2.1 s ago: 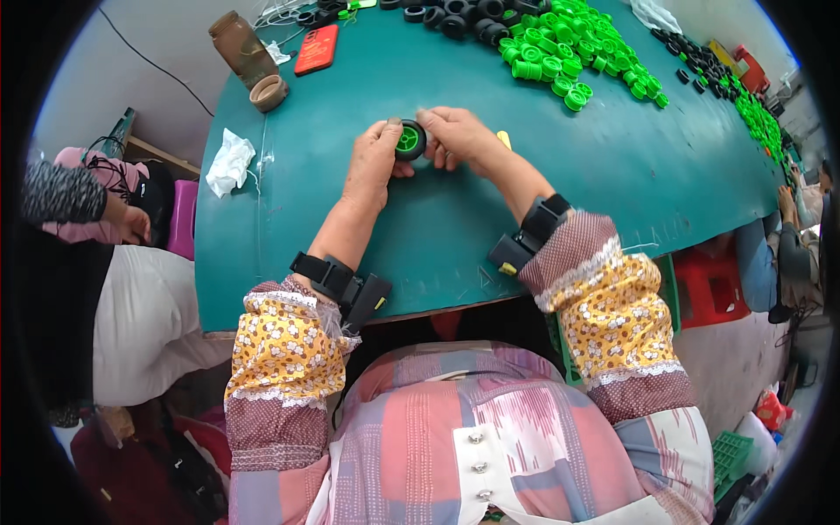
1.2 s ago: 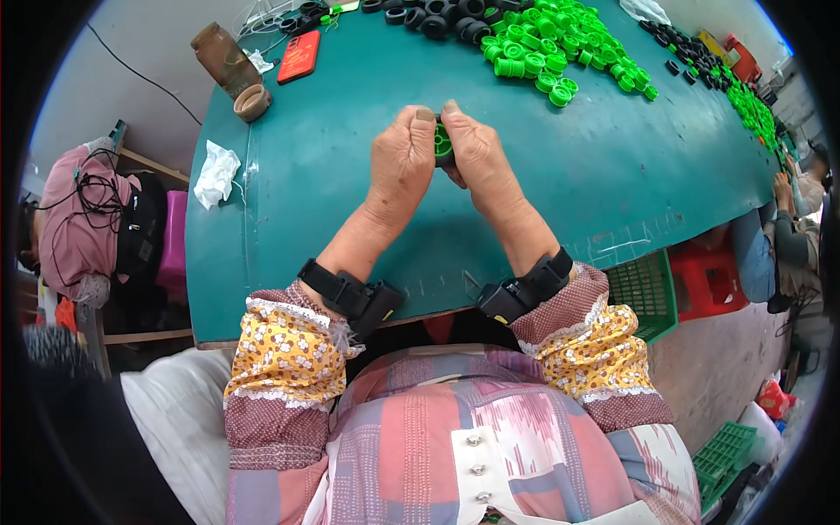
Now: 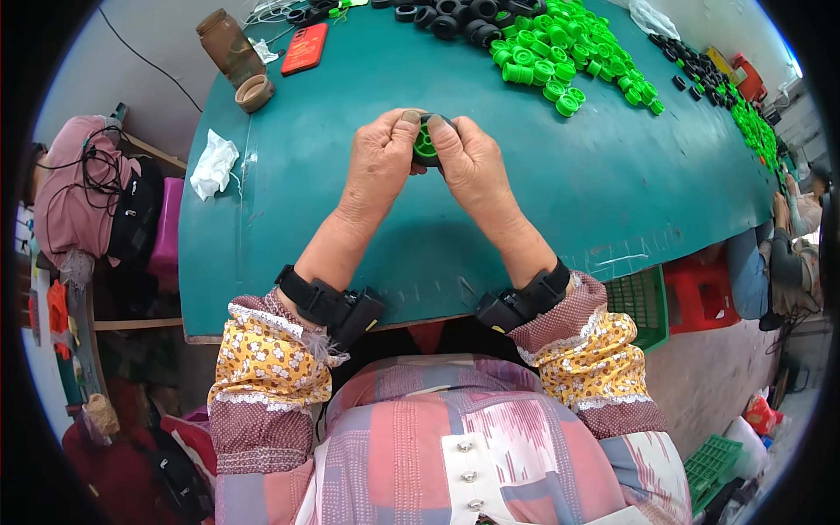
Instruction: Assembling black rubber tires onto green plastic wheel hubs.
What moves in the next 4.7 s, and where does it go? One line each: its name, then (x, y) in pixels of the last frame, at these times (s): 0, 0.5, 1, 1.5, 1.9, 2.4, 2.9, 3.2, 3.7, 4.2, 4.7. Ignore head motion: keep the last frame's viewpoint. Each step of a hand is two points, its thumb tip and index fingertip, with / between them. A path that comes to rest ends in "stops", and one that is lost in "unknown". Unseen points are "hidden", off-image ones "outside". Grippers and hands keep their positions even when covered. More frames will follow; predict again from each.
assembled wheel with black tire and green hub: (428, 140) (464, 119) (431, 140) (432, 154) (417, 149) (431, 156) (407, 120) (409, 143) (452, 138) (467, 164) (464, 150)
left hand: (416, 112)/(430, 123) (438, 126)/(437, 109) (456, 172)/(435, 110) (455, 191)/(438, 131) (441, 170)/(408, 127) (425, 145)/(430, 142) (401, 113)/(410, 116) (409, 140)/(428, 138) (457, 142)/(468, 138) (468, 166)/(476, 162) (457, 144)/(468, 151)
right hand: (431, 120)/(437, 146) (486, 104)/(457, 128) (441, 140)/(429, 113) (461, 132)/(428, 141) (444, 136)/(422, 157) (460, 121)/(430, 150) (412, 132)/(424, 107) (405, 185)/(416, 108) (424, 171)/(443, 113) (443, 193)/(452, 132) (436, 180)/(455, 123)

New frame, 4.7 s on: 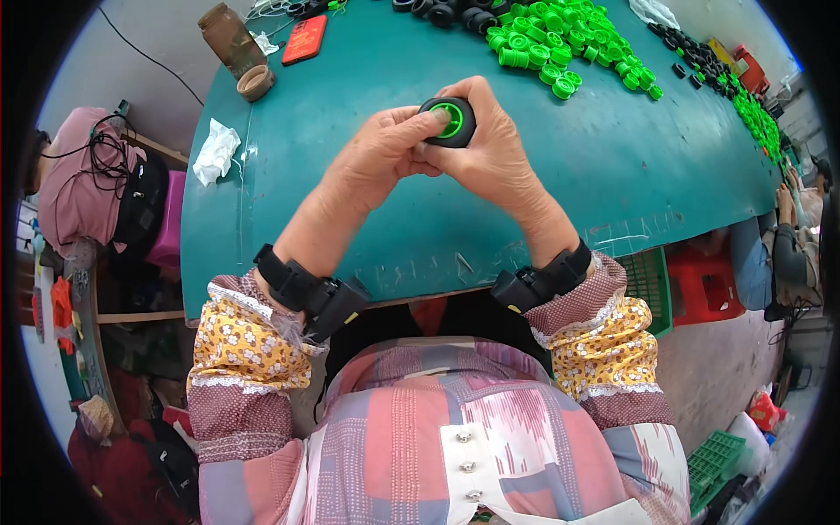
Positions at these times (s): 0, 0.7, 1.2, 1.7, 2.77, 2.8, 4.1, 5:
assembled wheel with black tire and green hub: (448, 122) (432, 125) (441, 134) (439, 140) (437, 136) (437, 138) (348, 174) (398, 136)
left hand: (439, 115)/(452, 124) (431, 128)/(440, 125) (425, 131)/(432, 139) (445, 133)/(455, 125) (425, 128)/(443, 125) (418, 131)/(438, 129) (340, 167)/(346, 169) (367, 130)/(382, 132)
right hand: (420, 150)/(439, 97) (421, 164)/(431, 102) (424, 161)/(441, 101) (420, 170)/(432, 102) (417, 170)/(435, 113) (417, 171)/(435, 115) (334, 216)/(326, 150) (374, 172)/(388, 108)

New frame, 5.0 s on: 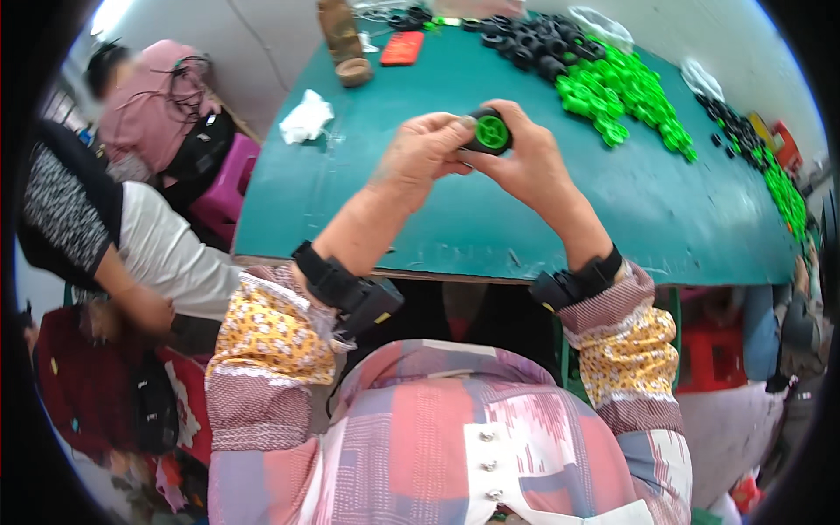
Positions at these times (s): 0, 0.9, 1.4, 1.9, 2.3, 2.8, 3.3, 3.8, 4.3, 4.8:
assembled wheel with black tire and green hub: (488, 133) (487, 115) (479, 123) (487, 140) (488, 141) (652, 180) (662, 370) hidden hidden hidden
left hand: (468, 119)/(476, 128) (495, 127)/(484, 102) (487, 138)/(476, 93) (506, 161)/(495, 120) (507, 157)/(499, 117) (468, 126)/(459, 119) (443, 115)/(447, 120) (455, 138)/(454, 141) (444, 124)/(448, 135) (495, 79)/(486, 72)
right hand: (463, 155)/(485, 111) (490, 149)/(498, 100) (503, 108)/(471, 109) (506, 115)/(480, 121) (501, 111)/(487, 124) (677, 150)/(640, 157) (678, 353)/(666, 364) (680, 353)/(686, 345) (624, 159)/(632, 152) (610, 164)/(621, 151)

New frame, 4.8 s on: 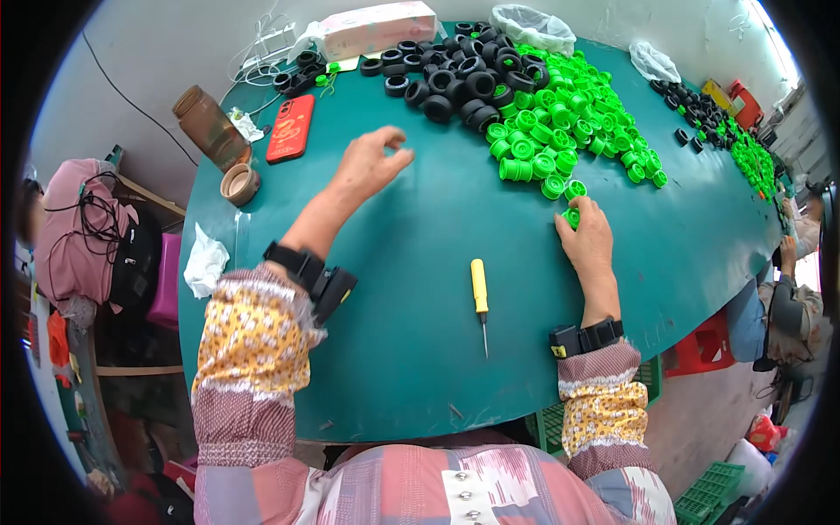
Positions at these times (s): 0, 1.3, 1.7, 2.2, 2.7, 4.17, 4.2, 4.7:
black rubber tire: hidden (354, 324) (378, 315) (379, 270) (400, 290) (359, 266) (360, 267) (392, 285)
green plastic wheel hub: (572, 218) (436, 325) (439, 325) (423, 311) (417, 320) (374, 296) (370, 303) (407, 307)
left hand: (410, 154)/(399, 140) (356, 342)/(340, 297) (385, 333)/(376, 296) (356, 266)/(384, 254) (413, 301)/(415, 279) (357, 274)/(370, 262) (357, 274)/(369, 262) (365, 278)/(398, 271)
right hand: (561, 220)/(573, 202) (441, 327)/(437, 295) (451, 325)/(448, 284) (421, 310)/(428, 281) (402, 326)/(433, 306) (410, 296)/(410, 256) (390, 312)/(386, 271) (406, 302)/(416, 273)

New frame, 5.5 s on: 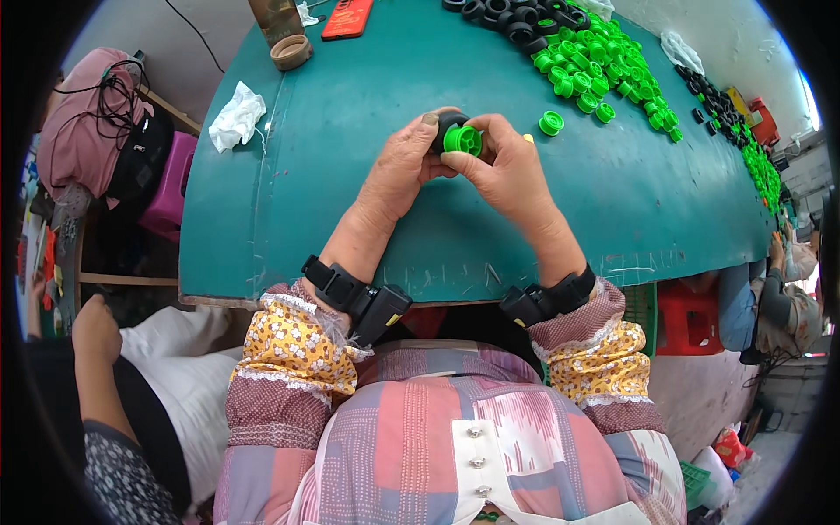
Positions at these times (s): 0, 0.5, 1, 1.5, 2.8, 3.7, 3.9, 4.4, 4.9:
black rubber tire: (449, 130) (439, 125) (452, 126) (449, 125) (444, 132) (447, 127) (446, 129) (429, 132) (396, 131)
green plastic wheel hub: (462, 142) (455, 137) (468, 139) (460, 133) (449, 138) (449, 127) (447, 129) (430, 133) hidden
left hand: (434, 118)/(455, 114) (462, 143)/(454, 110) (473, 147)/(461, 111) (470, 139)/(451, 108) (453, 127)/(453, 113) (451, 130)/(439, 108) (451, 129)/(447, 124) (434, 127)/(432, 122) (393, 110)/(405, 108)
right hand: (448, 157)/(468, 133) (439, 164)/(458, 123) (493, 119)/(453, 127) (475, 118)/(451, 117) (463, 127)/(452, 120) (465, 123)/(454, 113) (467, 120)/(458, 109) (442, 125)/(438, 124) (409, 129)/(414, 123)

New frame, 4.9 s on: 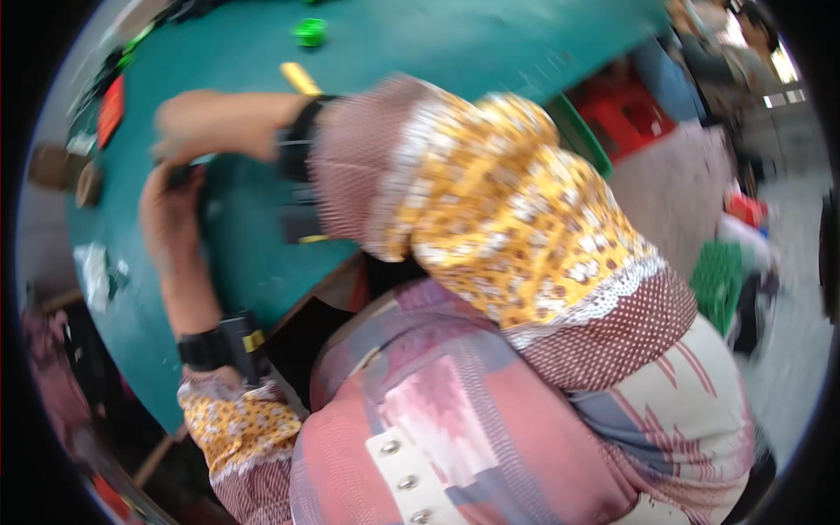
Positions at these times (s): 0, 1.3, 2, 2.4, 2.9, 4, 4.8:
black rubber tire: (180, 175) (148, 231) (157, 255) (160, 264) (176, 249) (151, 253) (155, 259)
green plastic wheel hub: hidden (151, 232) (156, 254) (159, 264) (175, 248) (153, 255) (154, 260)
left hand: (162, 164)/(172, 150) (140, 244)/(146, 224) (121, 255)/(143, 243) (122, 254)/(147, 254) (139, 243)/(157, 247) (121, 258)/(150, 253) (112, 252)/(148, 251)
right hand: (172, 173)/(177, 160) (148, 222)/(152, 209) (149, 235)/(155, 247) (140, 245)/(149, 260) (158, 223)/(168, 243) (145, 242)/(154, 256) (136, 247)/(149, 246)

